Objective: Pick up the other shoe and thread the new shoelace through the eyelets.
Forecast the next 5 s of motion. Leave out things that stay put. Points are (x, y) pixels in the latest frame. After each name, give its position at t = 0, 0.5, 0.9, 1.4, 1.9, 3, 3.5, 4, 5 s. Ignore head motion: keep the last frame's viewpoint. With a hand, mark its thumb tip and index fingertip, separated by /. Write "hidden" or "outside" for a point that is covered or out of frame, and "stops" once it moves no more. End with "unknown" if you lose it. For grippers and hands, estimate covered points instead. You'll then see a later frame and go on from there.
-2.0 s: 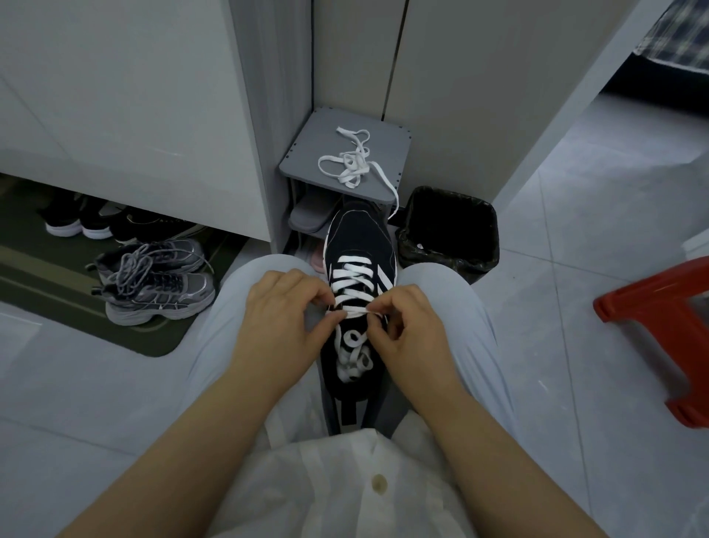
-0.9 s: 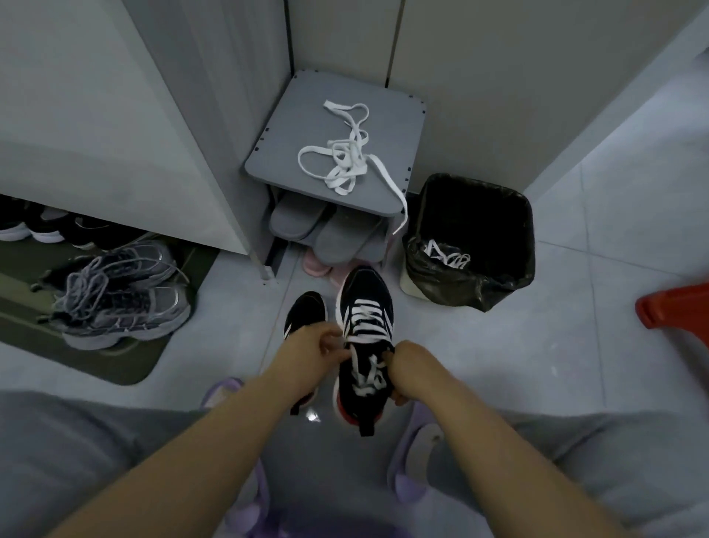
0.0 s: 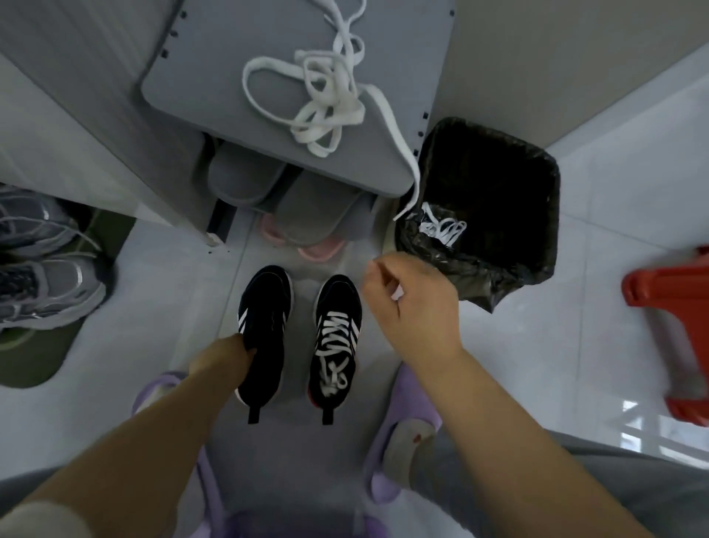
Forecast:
black sneaker with white stripes: (263, 338) (252, 355) (231, 420) outside outside (289, 502) stops
white shoelace: (330, 94) (308, 88) (444, 247) hidden outside outside outside outside (280, 499)
left hand: (250, 344)/(240, 348) (225, 369)/(229, 369) (193, 411)/(192, 448) outside outside outside unknown
right hand: (371, 262)/(379, 286) (316, 132)/(299, 112) (495, 246)/(530, 168) unknown

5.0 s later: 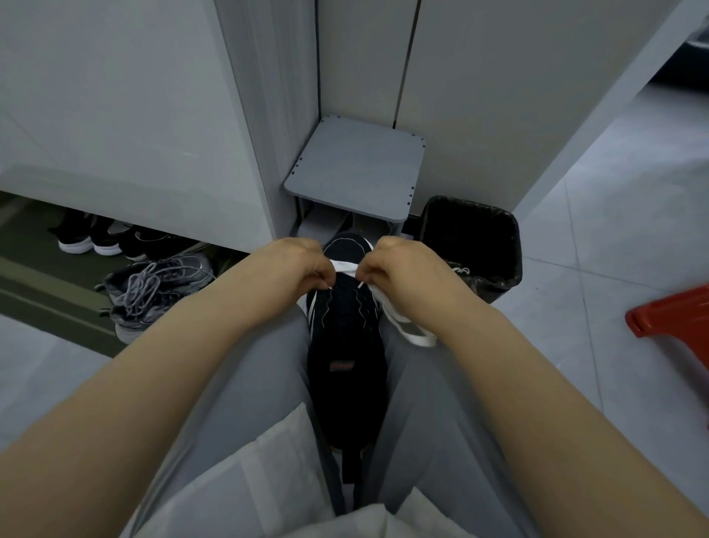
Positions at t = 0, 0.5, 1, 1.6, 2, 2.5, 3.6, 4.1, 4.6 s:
white shoelace: (348, 270) (347, 270) (357, 268) (330, 265) (334, 266) (334, 267) (339, 262) (367, 262) (356, 267)
left hand: (330, 277)/(336, 276) (329, 278)/(335, 281) (317, 278)/(329, 285) (314, 274)/(320, 264) (313, 275)/(318, 255) (315, 284)/(324, 266) (320, 279)/(326, 270) (346, 304)/(341, 265) (330, 296)/(338, 285)
right hand: (359, 269)/(352, 270) (357, 275)/(349, 274) (367, 294)/(366, 290) (337, 307)/(330, 289) (333, 302)/(343, 294) (333, 298)/(337, 279) (328, 298)/(342, 282) (365, 296)/(361, 280) (370, 294)/(352, 286)

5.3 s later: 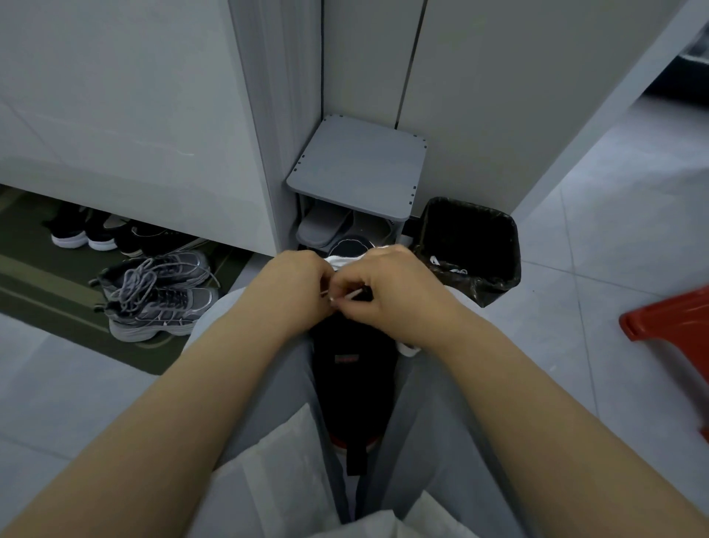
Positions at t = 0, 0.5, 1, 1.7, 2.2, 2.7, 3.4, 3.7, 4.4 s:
white shoelace: (346, 263) (355, 260) (355, 259) (362, 258) (371, 265) (381, 275) (388, 269) (392, 280) (390, 284)
left hand: (337, 289)/(329, 293) (330, 281)/(335, 287) (334, 279)/(334, 286) (338, 291)/(357, 271) (371, 279)/(388, 263) (370, 268)/(395, 254) (368, 273)/(386, 251) (338, 248)/(360, 251) (310, 278)/(317, 295)
right hand: (331, 291)/(330, 297) (330, 307)/(346, 292) (349, 289)/(344, 280) (341, 287)/(344, 288) (353, 275)/(358, 267) (383, 277)/(384, 251) (367, 280)/(392, 276) (392, 240)/(392, 228) (371, 236)/(393, 258)

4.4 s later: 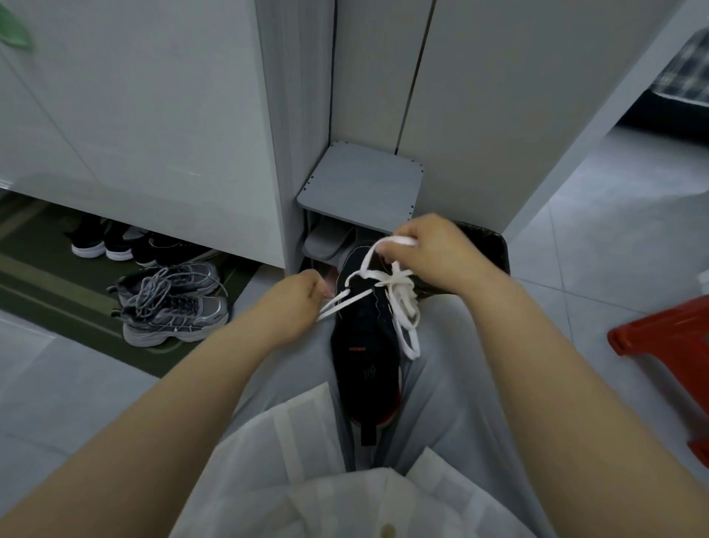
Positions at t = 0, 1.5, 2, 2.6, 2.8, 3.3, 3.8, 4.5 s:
black sneaker with white stripes: (366, 338) (370, 337) (365, 346) (388, 360) stops
white shoelace: (390, 285) (402, 301) (369, 294) (393, 297) (410, 292) (402, 300) (382, 298) (391, 304)
left hand: (321, 280)/(326, 295) (389, 336)/(377, 347) (360, 352)/(346, 372) (312, 310)/(304, 324) (354, 324)/(328, 339) (356, 287)/(363, 317) (374, 355)/(369, 388) (361, 351)/(339, 357)
right hand: (374, 244)/(392, 262) (421, 268)/(455, 302) (357, 296)/(371, 281) (415, 232)/(443, 246) (466, 145)/(510, 183) (425, 194)/(424, 212) (392, 291)/(410, 297) (402, 246)/(394, 279)

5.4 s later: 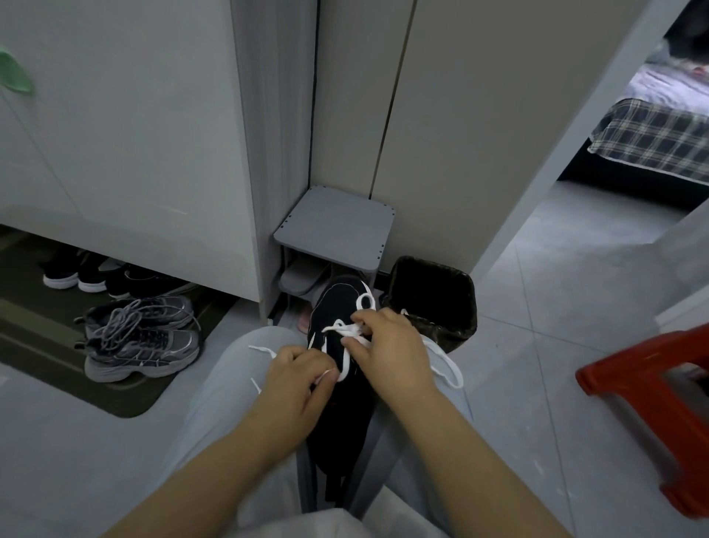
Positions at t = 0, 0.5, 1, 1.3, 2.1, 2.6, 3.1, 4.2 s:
white shoelace: (349, 335) (368, 320) (348, 336) (325, 338) (349, 346) (348, 341) (316, 331) (324, 322)
left hand: (336, 372)/(334, 392) (314, 364)/(314, 383) (355, 412)/(346, 420) (365, 393)/(355, 413) (321, 318)/(312, 330) (327, 370)/(304, 383) (286, 293)/(308, 324) (316, 297)/(332, 327)
right hand: (344, 335)/(350, 321) (413, 247)/(410, 276) (337, 331)/(342, 313) (337, 320)/(334, 314) (388, 279)/(406, 289) (343, 297)/(358, 314) (388, 237)/(405, 259) (385, 258)/(377, 277)

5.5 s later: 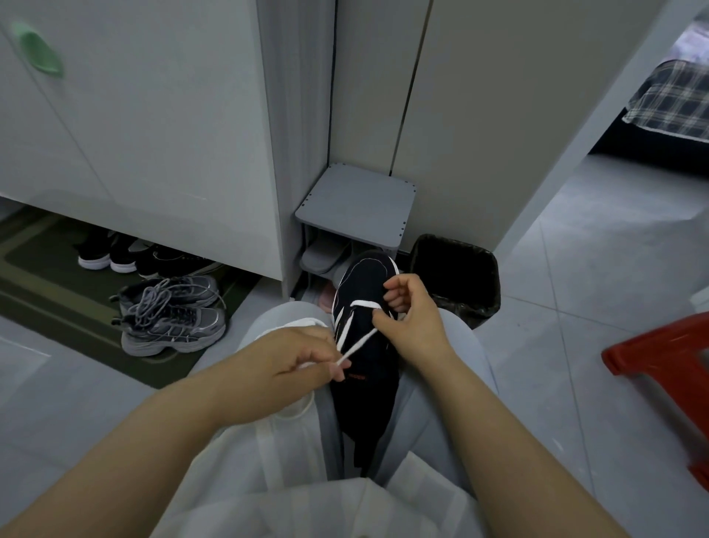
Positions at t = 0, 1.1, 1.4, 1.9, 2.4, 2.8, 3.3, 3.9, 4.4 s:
white shoelace: (352, 348) (334, 306) (367, 322) (359, 301) (348, 301) (355, 326) (371, 313) (386, 328) (396, 301)
left hand: (348, 363)/(346, 386) (274, 310)/(278, 309) (385, 294)/(389, 268) (269, 315)/(272, 333) (195, 166)/(218, 208) (363, 281)/(370, 291) (385, 314)/(391, 309) (366, 318)/(385, 281) (372, 283)/(370, 282)
right hand: (373, 311)/(382, 288) (377, 303)/(382, 312) (399, 242)/(389, 272) (520, 227)/(568, 255) (477, 341)/(461, 339) (371, 337)/(368, 318) (371, 321)/(363, 311) (406, 328)/(400, 332) (425, 299)/(417, 297)

